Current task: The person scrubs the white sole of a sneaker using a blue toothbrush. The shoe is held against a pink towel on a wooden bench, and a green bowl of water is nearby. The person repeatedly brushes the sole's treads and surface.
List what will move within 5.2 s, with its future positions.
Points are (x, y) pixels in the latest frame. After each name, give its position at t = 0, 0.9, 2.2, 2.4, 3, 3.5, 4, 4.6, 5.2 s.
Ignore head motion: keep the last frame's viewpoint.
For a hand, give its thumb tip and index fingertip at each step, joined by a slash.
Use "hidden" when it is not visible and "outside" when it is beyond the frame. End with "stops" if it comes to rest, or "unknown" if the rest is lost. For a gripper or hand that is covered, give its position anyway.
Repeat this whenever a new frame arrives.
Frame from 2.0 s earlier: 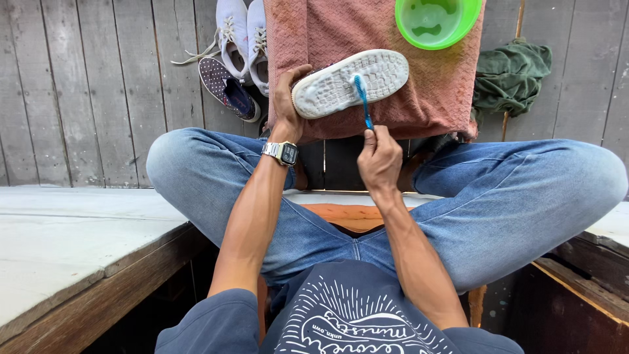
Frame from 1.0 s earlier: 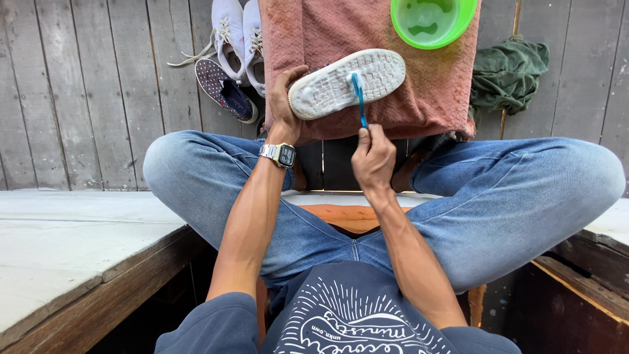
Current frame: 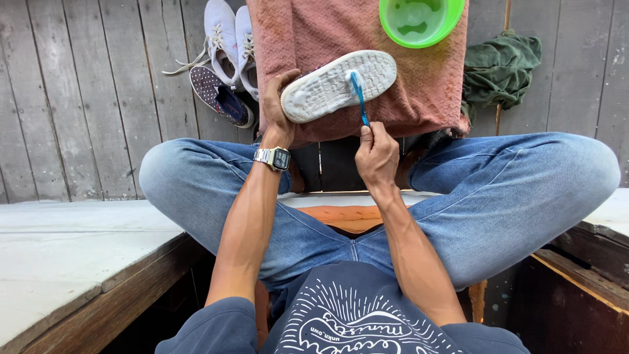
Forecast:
blue toothbrush: (361, 99) (372, 124) (382, 105) (386, 101) (390, 97) (381, 94) (356, 102) (337, 109) (360, 99)
right hand: (367, 126)/(365, 131) (385, 136)/(374, 150) (396, 122)/(388, 134) (399, 124)/(395, 134) (399, 118)/(403, 121) (386, 119)/(382, 125) (363, 127)/(362, 134) (345, 132)/(344, 139) (364, 126)/(360, 132)

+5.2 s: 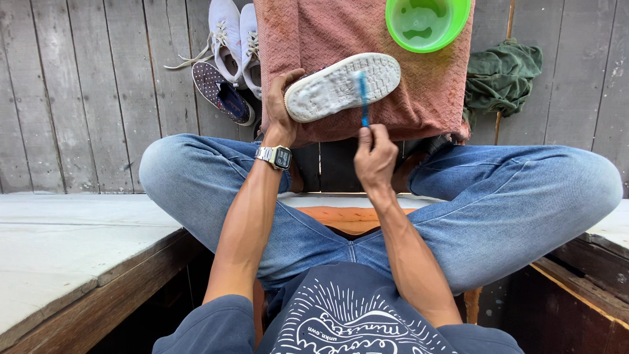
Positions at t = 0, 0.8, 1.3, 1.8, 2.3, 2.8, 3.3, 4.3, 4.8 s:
blue toothbrush: (364, 100) (348, 112) (369, 100) (375, 106) (374, 103) (388, 101) (357, 105) (369, 101) (395, 93)
left hand: (289, 75)/(304, 66) (288, 77)/(303, 71) (287, 74)/(301, 69) (289, 77)/(302, 68) (294, 67)/(308, 70) (300, 69)/(316, 76) (299, 71)/(315, 80) (303, 67)/(309, 64) (303, 63)/(311, 59)
right hand: (366, 128)/(362, 133) (354, 138)/(356, 143) (373, 124)/(373, 130) (378, 132)/(374, 138) (379, 128)/(372, 134) (385, 128)/(374, 137) (359, 135)/(348, 147) (373, 127)/(368, 134) (395, 116)/(390, 122)

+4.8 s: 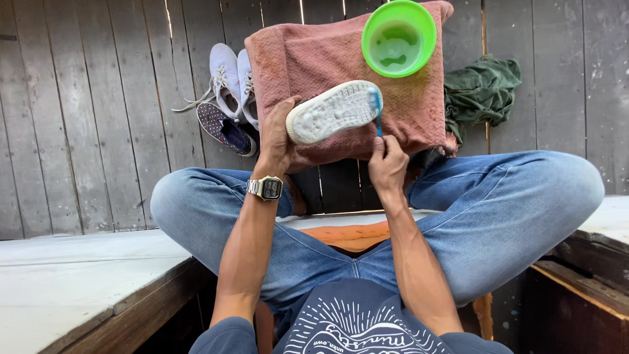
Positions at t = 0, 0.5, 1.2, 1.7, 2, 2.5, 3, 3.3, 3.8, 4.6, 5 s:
blue toothbrush: (378, 117) (349, 127) (351, 127) (380, 117) (373, 117) (347, 130) (376, 118) (358, 122) (371, 117) (347, 126) (361, 121)
left hand: (292, 99)/(299, 96) (282, 108)/(291, 103) (283, 112)/(295, 104) (284, 112)/(296, 106) (284, 111)/(295, 103) (282, 111)/(293, 105) (285, 111)/(295, 105) (283, 111)/(293, 106) stops
right hand: (380, 137)/(377, 143) (358, 150)/(358, 156) (360, 149)/(361, 153) (382, 140)/(380, 143) (376, 138)/(375, 142) (356, 150)/(354, 155) (378, 138)/(376, 142) (365, 143)/(365, 147) (375, 141)/(372, 145) (356, 146)/(356, 150) (370, 140)/(368, 147)

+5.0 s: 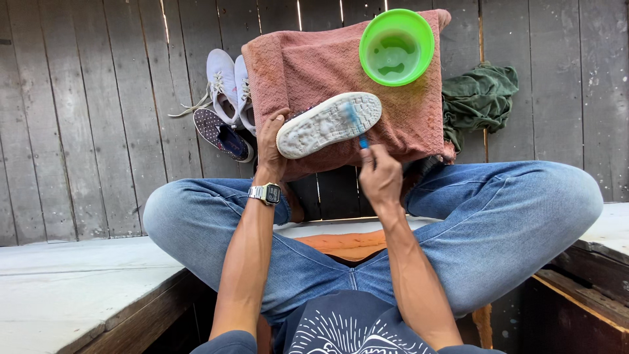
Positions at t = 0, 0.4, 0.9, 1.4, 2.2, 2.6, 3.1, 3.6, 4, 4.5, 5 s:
blue toothbrush: (358, 128) (380, 120) (365, 123) (358, 127) (374, 123) (360, 128) (362, 128) (367, 126) (351, 133) (365, 128) (350, 133)
right hand: (367, 148)/(365, 154) (383, 145)/(379, 149) (372, 147)/(367, 151) (368, 149)/(365, 155) (377, 147)/(372, 152) (367, 151)/(363, 154) (371, 150)/(367, 152) (372, 149)/(366, 155) (357, 153)/(355, 159) (373, 148)/(370, 153) (358, 154)/(354, 160)

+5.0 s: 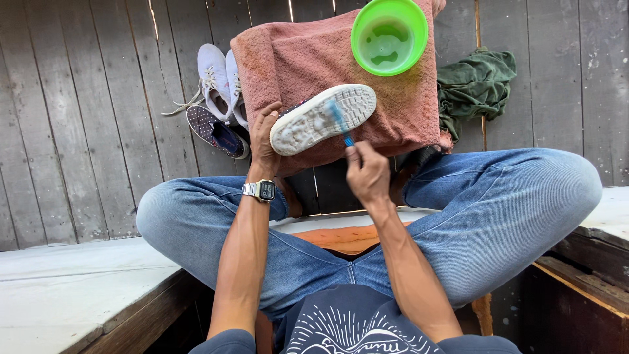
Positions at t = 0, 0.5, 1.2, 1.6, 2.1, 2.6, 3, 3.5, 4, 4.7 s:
blue toothbrush: (343, 125) (352, 123) (335, 132) (346, 128) (357, 119) (356, 116) (339, 123) (353, 116) (360, 115) (365, 116)
right hand: (351, 147)/(348, 153) (362, 144)/(360, 150) (349, 149)/(348, 157) (356, 150)/(355, 156) (366, 141)/(364, 146) (364, 139)/(358, 146) (346, 146)/(346, 151) (362, 137)/(358, 144) (366, 140)/(361, 145) (370, 141)/(366, 147)

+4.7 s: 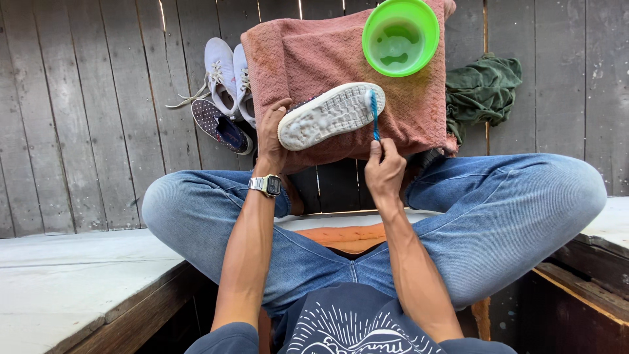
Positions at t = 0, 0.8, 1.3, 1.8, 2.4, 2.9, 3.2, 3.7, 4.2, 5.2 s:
blue toothbrush: (375, 117) (348, 132) (342, 141) (371, 128) (352, 131) (377, 120) (382, 117) (346, 130) (366, 122) (361, 129)
right hand: (379, 142)/(374, 147) (355, 155)/(354, 160) (350, 160)/(352, 164) (375, 152)/(371, 157) (359, 152)/(358, 157) (378, 145)/(373, 151) (384, 142)/(380, 147) (353, 152)/(351, 157) (373, 144)/(368, 152) (370, 150)/(368, 156)

